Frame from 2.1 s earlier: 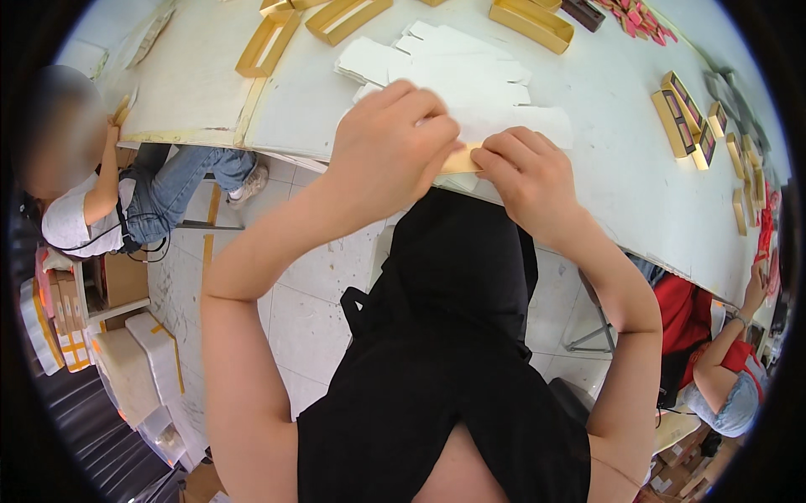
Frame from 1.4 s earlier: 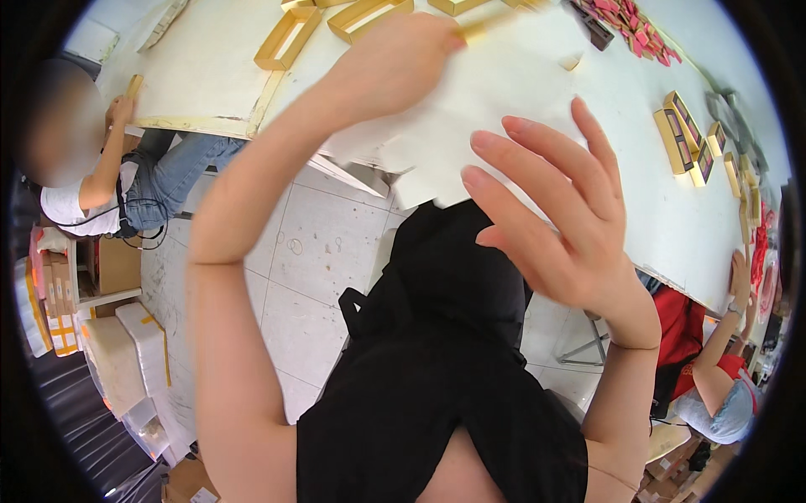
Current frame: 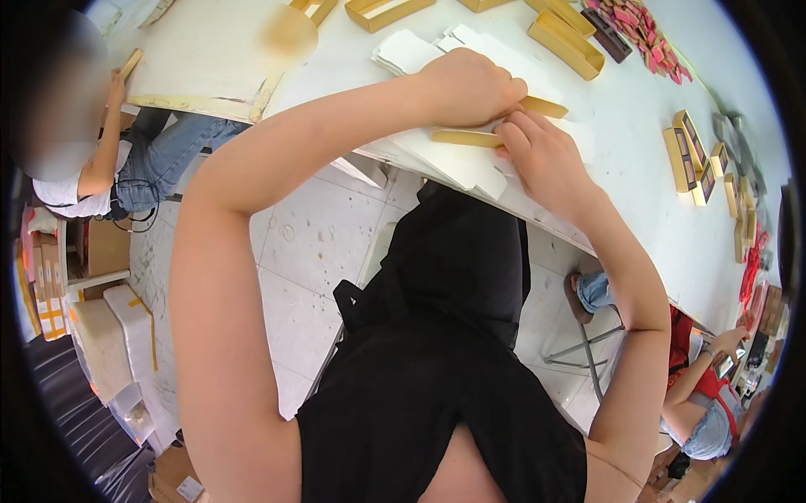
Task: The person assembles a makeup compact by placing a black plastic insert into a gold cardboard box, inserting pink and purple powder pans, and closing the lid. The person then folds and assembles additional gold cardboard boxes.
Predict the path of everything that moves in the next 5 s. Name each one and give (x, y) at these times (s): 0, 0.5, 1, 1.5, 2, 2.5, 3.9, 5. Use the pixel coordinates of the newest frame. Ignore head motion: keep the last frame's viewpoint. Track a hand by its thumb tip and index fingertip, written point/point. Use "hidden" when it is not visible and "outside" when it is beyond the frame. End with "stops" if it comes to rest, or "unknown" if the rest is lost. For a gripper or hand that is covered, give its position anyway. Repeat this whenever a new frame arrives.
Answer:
gold cardboard box: (497, 122) (518, 142) (463, 146) (481, 127) (484, 124) (486, 115) (476, 134) (488, 129)
left hand: (497, 106)/(494, 96) (464, 115)/(456, 108) (434, 201)/(441, 183) (464, 175)/(456, 173) (448, 192)/(471, 176) (477, 140)/(472, 121) (428, 140)/(453, 137) (448, 169)/(463, 158)
right hand: (508, 149)/(504, 135) (553, 145)/(538, 122) (507, 211)/(500, 174) (492, 194)/(505, 173) (507, 186)/(495, 167) (524, 173)/(507, 124) (535, 124)/(515, 128) (507, 199)/(491, 170)

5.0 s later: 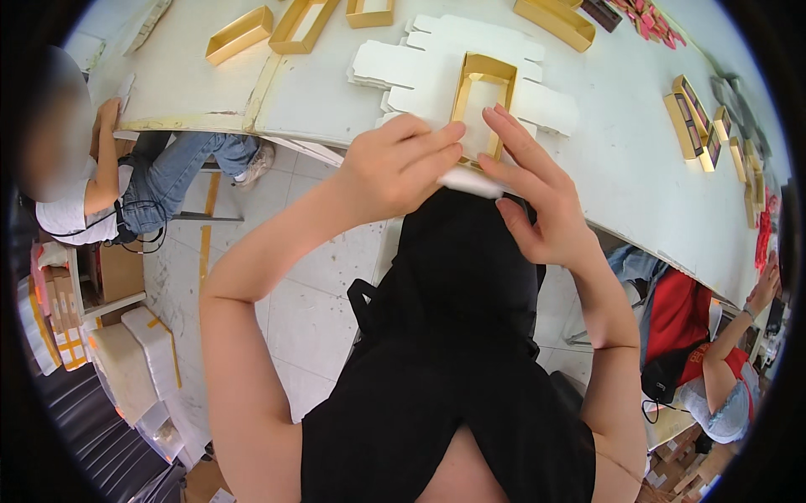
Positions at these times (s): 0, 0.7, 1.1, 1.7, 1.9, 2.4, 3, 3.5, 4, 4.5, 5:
gold cardboard box: (482, 111) (490, 110) (490, 111) (514, 100) (540, 31) (523, 7) stops
gold cardboard box: hidden hidden hidden hidden (486, 94) (477, 104) (468, 105) (473, 40) (456, 148) (484, 126) (482, 113)
left hand: (447, 157)/(461, 144) (449, 59)/(454, 52) (454, 70)/(468, 67) (500, 78)/(475, 35) (473, 152)/(469, 81) (455, 99)/(454, 96) (452, 125)/(444, 116) (457, 46)/(441, 30) (493, 87)/(459, 87) (500, 104)/(477, 85) (489, 98)/(479, 87)
right hand: (511, 181)/(491, 153) (497, 166)/(495, 160) (477, 165)/(488, 159) (545, 149)/(559, 134) (562, 71)/(571, 62) (539, 84)/(546, 53) (490, 118)/(483, 107) (516, 36)/(507, 34) (517, 228)/(507, 196) (491, 175)/(481, 146) (488, 124)/(487, 118)

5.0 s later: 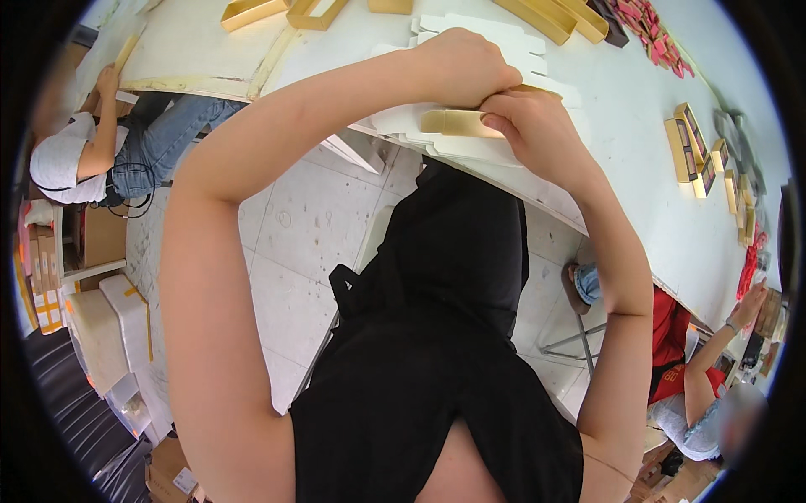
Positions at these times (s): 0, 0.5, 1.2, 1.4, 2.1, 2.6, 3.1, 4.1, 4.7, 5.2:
gold cardboard box: (485, 111) (485, 118) (451, 135) (502, 113) (503, 104) (504, 107) (497, 95) (479, 87) (499, 147) (508, 118)
left hand: (493, 97)/(486, 85) (415, 70)/(423, 72) (409, 196)/(406, 167) (452, 162)/(456, 151) (454, 161)/(487, 146) (492, 123)/(492, 103) (519, 60)/(527, 52) (466, 49)/(479, 45) (449, 201)/(460, 166) (475, 165)/(484, 155)
right hand: (490, 121)/(489, 115) (551, 142)/(526, 126) (468, 206)/(483, 174) (504, 170)/(522, 152) (516, 167)/(504, 143) (532, 159)/(532, 111) (503, 134)/(503, 127) (506, 125)/(490, 94) (536, 184)/(507, 162) (514, 164)/(518, 161)

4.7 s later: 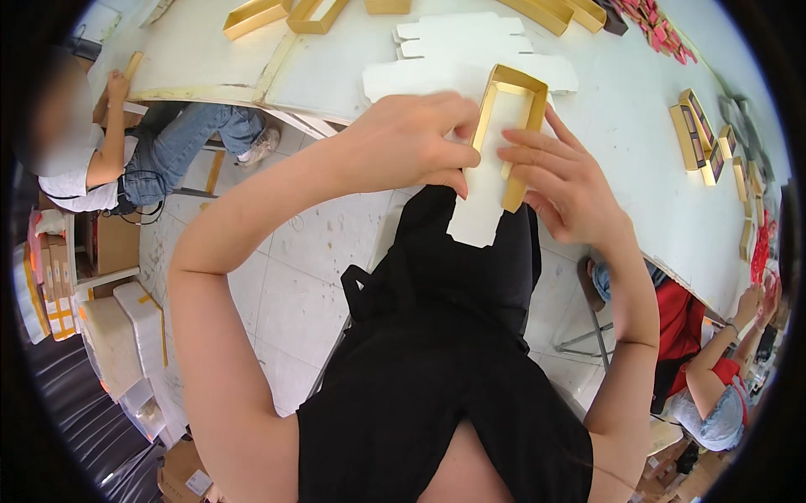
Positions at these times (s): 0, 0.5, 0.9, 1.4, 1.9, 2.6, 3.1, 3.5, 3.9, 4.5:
gold cardboard box: (504, 138) (509, 111) (506, 106) (507, 104) (504, 96) (650, 96) (670, 104) stops
gold cardboard box: hidden hidden hidden hidden hidden (492, 86) (474, 89) (484, 82) (475, 94) outside
left hand: (457, 195)/(466, 160) (481, 159)/(489, 148) (496, 151)/(499, 139) (489, 61)/(492, 44) (489, 62)/(495, 56) (489, 112)/(481, 68) (456, 164)/(465, 118) (463, 119)/(460, 103) (459, 111)/(449, 88) (455, 12)/(455, 9)
right hand: (543, 176)/(514, 155) (520, 156)/(524, 152) (553, 175)/(523, 142) (511, 156)/(514, 151) (468, 158)/(498, 144) (621, 127)/(633, 130) (652, 117)/(667, 101) (556, 141)/(557, 113) (502, 123)/(487, 108) (484, 72)/(475, 37)

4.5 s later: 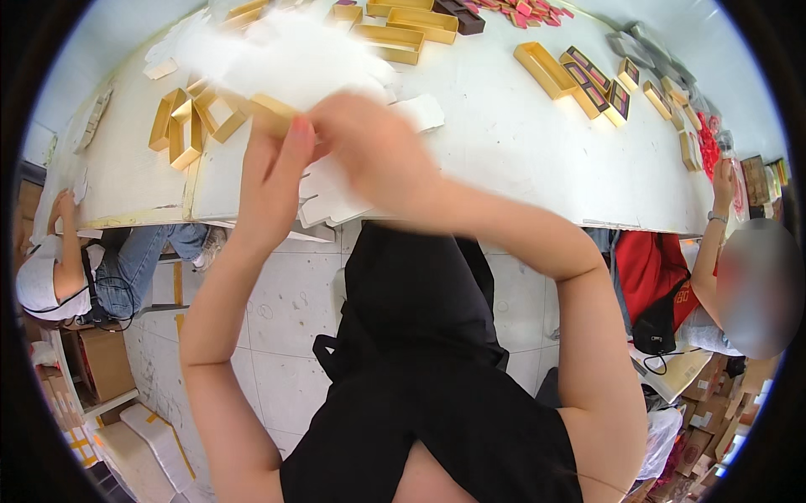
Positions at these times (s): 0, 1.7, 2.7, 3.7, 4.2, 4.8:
gold cardboard box: (290, 75) (366, 158) (348, 153) (358, 160) (358, 154) (374, 166)
left hand: (289, 107)/(296, 97) (339, 159)/(351, 147) (350, 211)/(350, 196) (358, 129)/(356, 123) (365, 135)/(356, 127) (343, 151)/(357, 132)
right hand: (332, 144)/(313, 119) (374, 169)/(367, 158) (386, 191)/(371, 185) (377, 190)/(367, 188) (360, 215)/(361, 197) (421, 129)/(403, 131)

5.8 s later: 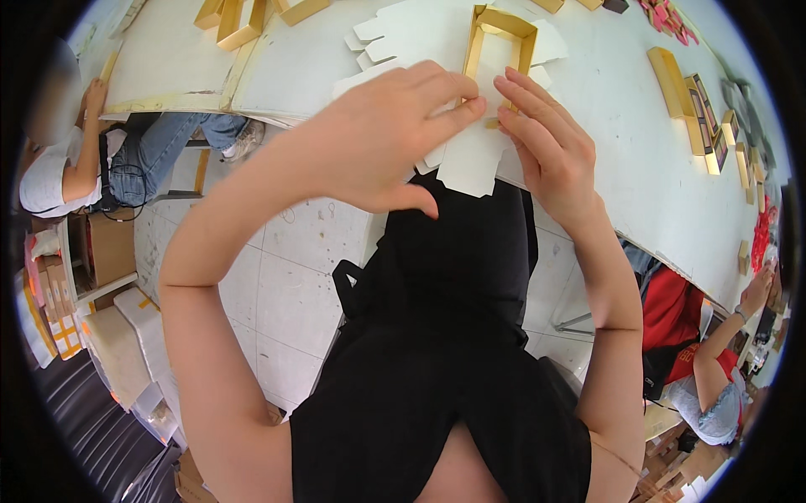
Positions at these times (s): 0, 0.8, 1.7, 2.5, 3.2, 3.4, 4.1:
gold cardboard box: (495, 69) (503, 52) (499, 84) (496, 73) (618, 165) (616, 159) (469, 44)
left hand: (434, 161)/(478, 117) (468, 7)/outside (444, 75)/(510, 36) (436, 37)/(426, 50) (627, 100)/(628, 108) (632, 101)/(626, 90) (418, 25)/(457, 3)
right hand: (511, 122)/(507, 115) (510, 112)/(503, 95) (524, 154)/(530, 141) (505, 127)/(519, 126) (623, 223)/(640, 226) (618, 230)/(638, 238) (532, 84)/(542, 86)

